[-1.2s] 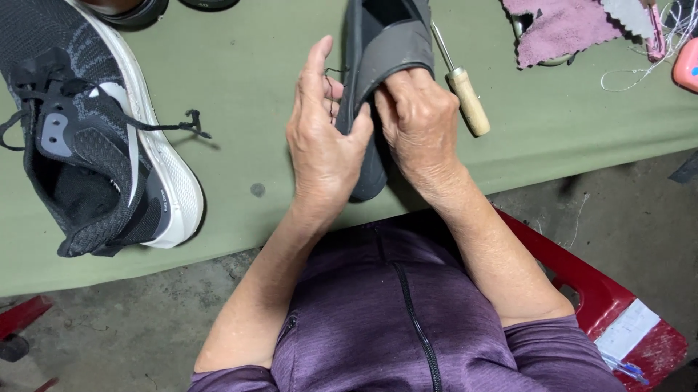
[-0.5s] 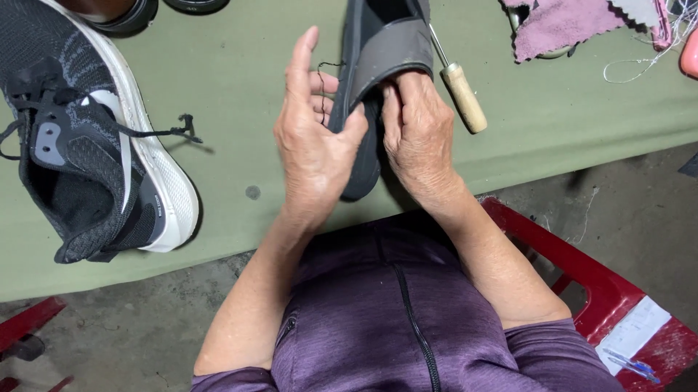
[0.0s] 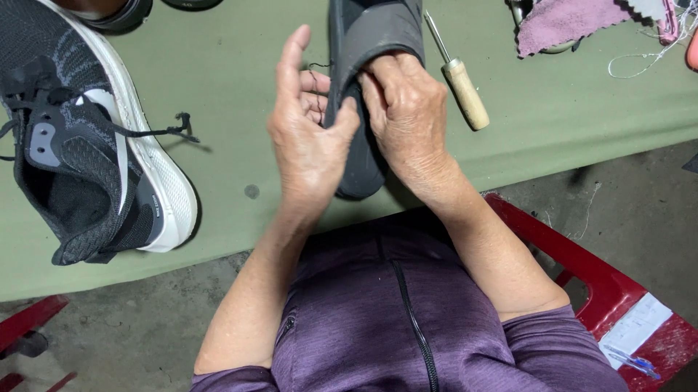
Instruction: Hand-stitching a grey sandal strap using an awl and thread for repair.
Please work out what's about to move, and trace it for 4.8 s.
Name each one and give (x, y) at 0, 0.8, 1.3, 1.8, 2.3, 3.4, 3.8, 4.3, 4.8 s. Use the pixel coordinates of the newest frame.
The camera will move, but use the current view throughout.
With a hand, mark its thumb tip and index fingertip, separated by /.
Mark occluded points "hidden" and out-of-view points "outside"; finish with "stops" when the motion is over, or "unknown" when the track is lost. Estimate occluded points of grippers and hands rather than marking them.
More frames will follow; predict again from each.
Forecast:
grey slide sandal: (368, 57) (389, 73) (385, 72) (383, 72) (390, 75) (376, 69) (377, 65) (364, 68) (366, 68)
black stitching thread: (312, 65) hidden hidden hidden (345, 88) (334, 66) (329, 62) hidden hidden
left hand: (348, 105)/(304, 33) (358, 120)/(326, 40) (360, 117)/(328, 41) (353, 114)/(326, 36) (370, 116)/(332, 50) (322, 67)/(323, 81) (310, 61)/(314, 71) (324, 74)/(322, 87) (328, 84)/(330, 95)
right hand: (369, 72)/(369, 73) (398, 90)/(403, 97) (389, 90)/(401, 101) (395, 85)/(393, 95) (401, 92)/(412, 111) (390, 84)/(388, 82) (386, 83)/(385, 82) (374, 82)/(377, 88) (382, 79)/(380, 98)

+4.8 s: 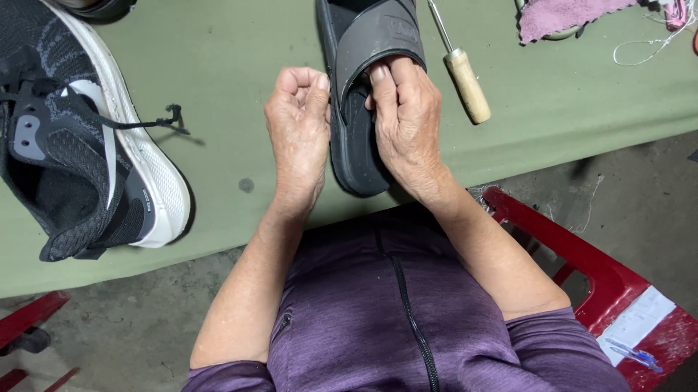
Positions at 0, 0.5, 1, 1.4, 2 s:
grey slide sandal: (362, 59) (379, 65) (390, 77) (368, 80) (365, 79)
left hand: (323, 76)/(325, 87) (331, 77)/(335, 90) (345, 76)/(349, 88) (341, 105)/(346, 112) (339, 127)/(336, 136)
right hand: (378, 70)/(377, 90) (397, 77)/(394, 80) (391, 87)/(404, 99) (370, 96)/(373, 87) (373, 82)/(381, 73)

